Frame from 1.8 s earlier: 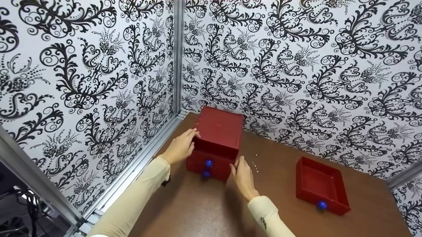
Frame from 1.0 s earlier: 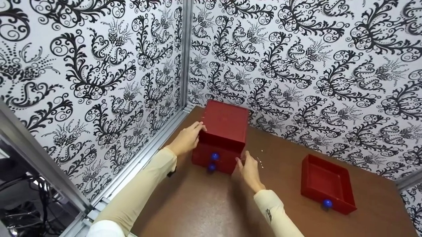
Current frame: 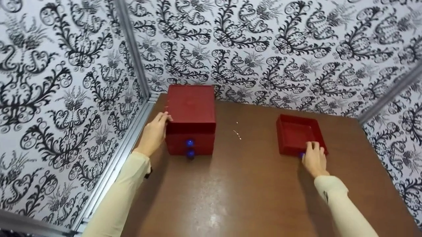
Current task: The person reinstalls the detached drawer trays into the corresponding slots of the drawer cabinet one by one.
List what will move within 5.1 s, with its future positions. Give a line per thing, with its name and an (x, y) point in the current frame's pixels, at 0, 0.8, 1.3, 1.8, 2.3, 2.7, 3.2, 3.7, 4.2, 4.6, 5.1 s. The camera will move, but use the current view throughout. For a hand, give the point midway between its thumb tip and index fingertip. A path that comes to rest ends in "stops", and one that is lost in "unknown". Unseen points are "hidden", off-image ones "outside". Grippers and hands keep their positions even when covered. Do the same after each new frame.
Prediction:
red drawer tray with blue knob: (300, 135) (300, 135) (299, 136) (299, 136) (290, 136) (283, 138) (274, 145) (265, 152) (255, 161) (243, 168) (231, 171)
right hand: (310, 150) (309, 154) (307, 154) (307, 155) (300, 157) (295, 161) (290, 169) (283, 177) (276, 188) (267, 195) (258, 196)

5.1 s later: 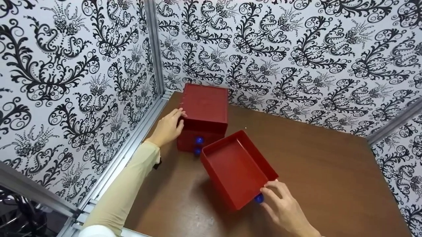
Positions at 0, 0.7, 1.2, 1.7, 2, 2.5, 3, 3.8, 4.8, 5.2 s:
red drawer tray with blue knob: (237, 170) (224, 168) (220, 164) (214, 162) (212, 161) (209, 157) (206, 155) (203, 150) (199, 138) (199, 137)
right hand: (262, 198) (251, 195) (244, 192) (234, 190) (230, 188) (220, 185) (213, 182) (202, 176) (200, 158) (200, 156)

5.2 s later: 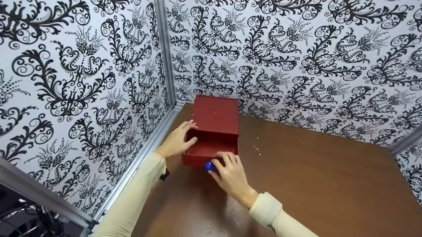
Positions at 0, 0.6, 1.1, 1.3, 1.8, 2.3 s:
red drawer tray with blue knob: (210, 149) (211, 147) (212, 145) (212, 143) (212, 143) (212, 140)
right hand: (211, 168) (217, 162) (230, 145) (231, 144) (232, 142) (234, 139)

